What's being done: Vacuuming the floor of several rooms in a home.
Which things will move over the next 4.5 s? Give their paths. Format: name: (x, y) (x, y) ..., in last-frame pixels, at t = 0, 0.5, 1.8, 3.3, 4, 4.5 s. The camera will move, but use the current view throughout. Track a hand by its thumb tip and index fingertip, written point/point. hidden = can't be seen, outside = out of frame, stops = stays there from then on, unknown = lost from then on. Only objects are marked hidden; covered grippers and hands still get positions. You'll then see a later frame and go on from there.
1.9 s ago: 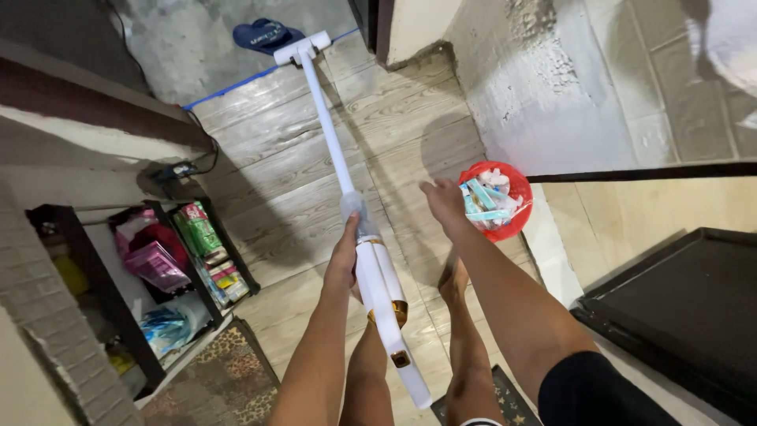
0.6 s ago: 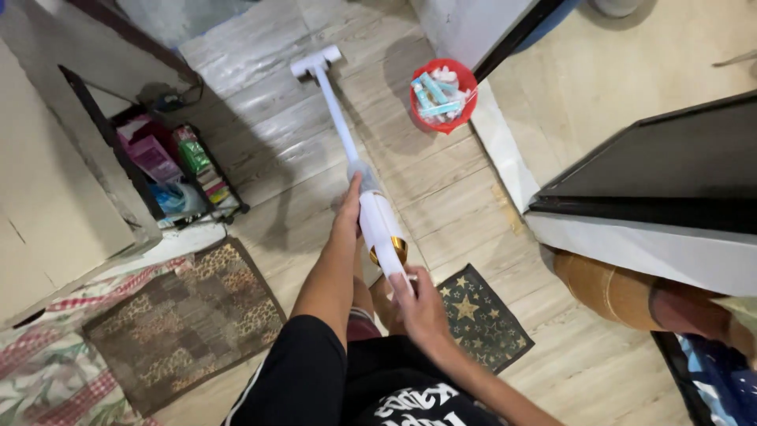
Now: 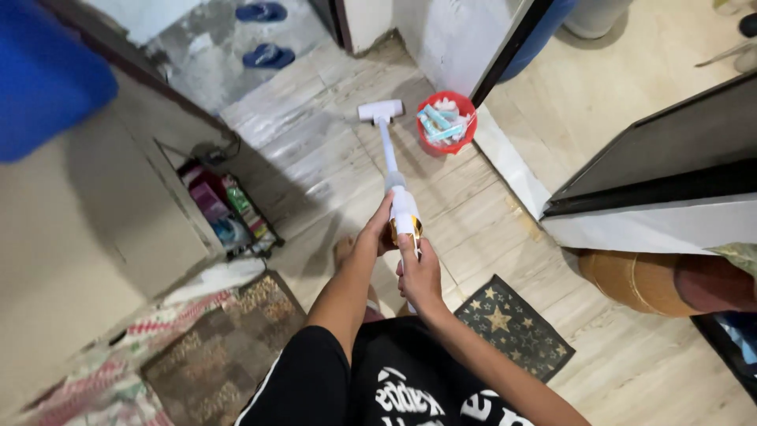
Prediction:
white stick vacuum cleaner: (397, 189) (348, 144) (412, 75) (442, 69) (471, 176) (398, 183)
left hand: (391, 191)/(412, 206) (350, 155)/(367, 177) (403, 93)/(419, 112) (444, 85)/(451, 106) (458, 178)/(471, 191) (400, 185)/(413, 194)
right hand: (402, 236)/(399, 250) (333, 177)/(331, 195) (429, 81)/(425, 108) (473, 78)/(469, 113) (513, 208)/(515, 237) (434, 215)/(443, 242)

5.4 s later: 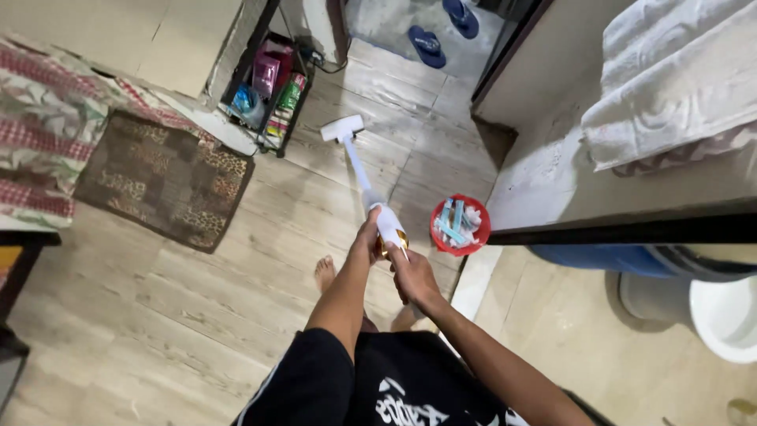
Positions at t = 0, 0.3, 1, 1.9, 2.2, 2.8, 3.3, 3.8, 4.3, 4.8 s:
white stick vacuum cleaner: (374, 202) (378, 221) (336, 255) (257, 291) (248, 309) (235, 315) (225, 311) (235, 313) (250, 273) (225, 334)
left hand: (377, 207)/(394, 222) (382, 225)/(399, 233) (346, 255)/(363, 259) (275, 286)/(297, 272) (268, 299)/(288, 285) (255, 306)/(276, 289) (252, 307)/(267, 291) (256, 302)/(275, 288) (272, 264)/(287, 246) (245, 319)/(255, 294)
right hand: (391, 244)/(392, 270) (407, 264)/(416, 289) (378, 287)/(395, 306) (290, 300)/(318, 306) (289, 306)/(320, 304) (258, 316)/(293, 314) (267, 314)/(292, 310) (263, 308)/(296, 305) (276, 253)/(306, 242) (235, 308)/(265, 288)

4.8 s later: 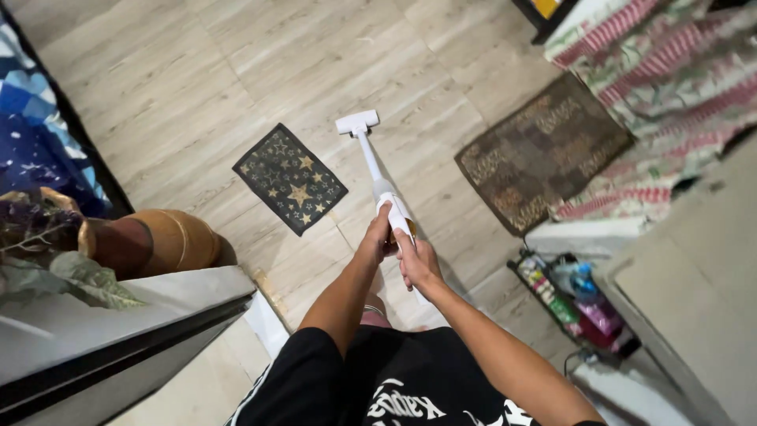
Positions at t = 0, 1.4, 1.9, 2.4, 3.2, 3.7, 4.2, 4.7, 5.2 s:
white stick vacuum cleaner: (384, 192) (337, 23) (329, 32) (311, 108) (345, 217) (369, 223) (368, 181) (387, 116) (462, 49)
left hand: (387, 203)/(402, 217) (348, 53)/(357, 69) (340, 62)/(350, 74) (321, 124)/(339, 142) (357, 234)/(372, 245) (376, 235)/(390, 246) (370, 201)/(380, 215) (384, 138)/(386, 158) (445, 79)/(446, 102)
right hand: (400, 229)/(402, 256) (356, 27)/(364, 60) (346, 39)/(353, 72) (325, 126)/(333, 157) (366, 251)/(374, 279) (391, 257)/(389, 278) (373, 218)/(372, 229) (377, 142)/(374, 165) (453, 66)/(429, 93)

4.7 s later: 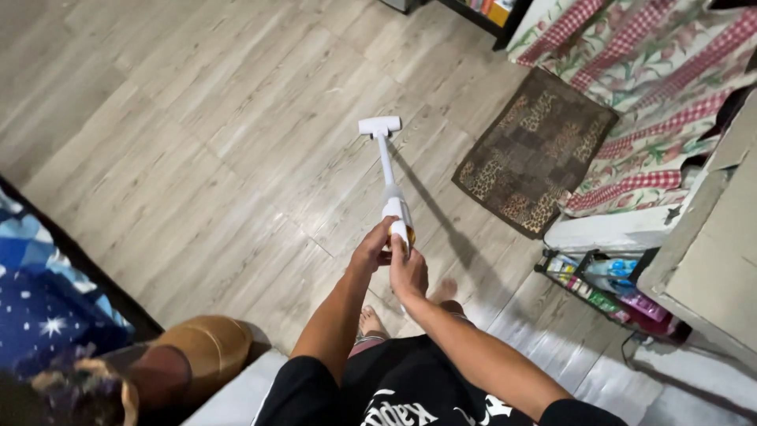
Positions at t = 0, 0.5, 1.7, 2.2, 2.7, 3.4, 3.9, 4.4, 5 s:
white stick vacuum cleaner: (394, 199) (446, 113) outside (459, 30) (485, 99) (555, 88) (555, 122) (528, 212) (606, 169)
left hand: (395, 218)/(401, 233) (436, 142)/(441, 160) outside/(447, 6) (455, 56)/(450, 85) (479, 123)/(477, 142) (542, 119)/(527, 135) (544, 146)/(535, 165) (519, 227)/(514, 240) (589, 189)/(578, 204)
right hand: (396, 236)/(395, 252) (447, 141)/(429, 167) outside (456, 29)/(435, 56) (480, 119)/(457, 145) (555, 98)/(527, 116) (561, 136)/(534, 156) (533, 248)/(504, 266) (616, 209)/(581, 232)

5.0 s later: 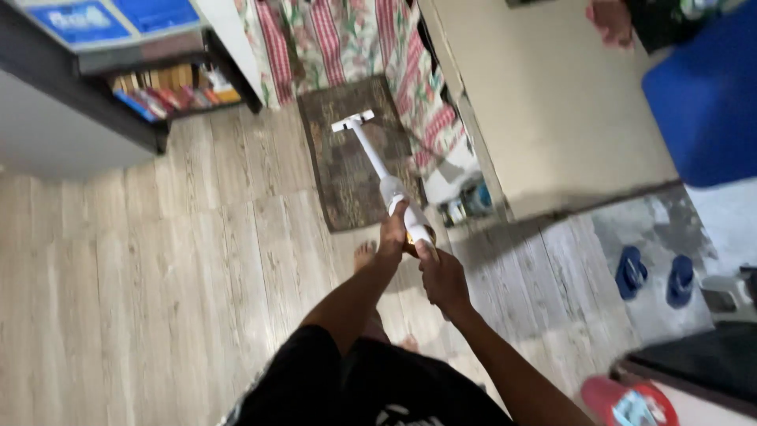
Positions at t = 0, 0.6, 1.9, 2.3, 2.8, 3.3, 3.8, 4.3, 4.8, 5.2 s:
white stick vacuum cleaner: (393, 192) (377, 105) (458, 249) (437, 179) (399, 94) (417, 159) (455, 281) (467, 358) (422, 314) (342, 239)
left hand: (402, 202)/(409, 210) (391, 120)/(391, 133) (458, 250)/(462, 257) (440, 189)/(447, 203) (408, 112)/(404, 127) (426, 172)/(423, 182) (458, 282)/(458, 285) (472, 352)/(461, 356) (429, 310)/(425, 307) (355, 242)/(363, 247)
right hand: (420, 242)/(420, 272) (391, 127)/(388, 155) (493, 294)/(484, 323) (469, 226)/(464, 258) (421, 118)/(417, 148) (442, 187)/(434, 218) (490, 336)/(485, 365) outside (453, 397)/(450, 425) (353, 294)/(352, 323)

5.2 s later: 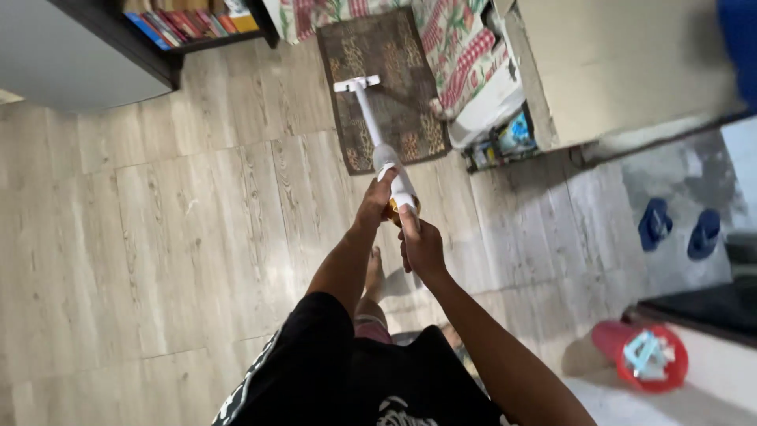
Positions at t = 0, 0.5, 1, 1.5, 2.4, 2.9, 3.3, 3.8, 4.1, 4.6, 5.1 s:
white stick vacuum cleaner: (387, 161) (394, 243) (399, 300) (410, 289) (331, 35) (347, 77) (371, 107) (315, 131) (270, 133) (173, 75) (100, 10)
left hand: (395, 169)/(401, 177) (404, 250)/(402, 259) (408, 299)/(410, 309) (416, 284)/(417, 293) (350, 60)/(351, 87) (364, 100)/(367, 121) (386, 123)/(387, 143) (338, 138)/(350, 152) (294, 133)/(314, 150) (206, 81)/(233, 92) (135, 25)/(166, 35)
right hand: (407, 209)/(403, 240) (412, 302)/(409, 333) (416, 376)/(411, 407) (431, 373)/(425, 398) (344, 63)/(341, 96) (363, 104)/(362, 134) (399, 135)/(403, 166) (367, 140)/(384, 167) (309, 121)/(334, 141) (186, 48)/(226, 71) outside

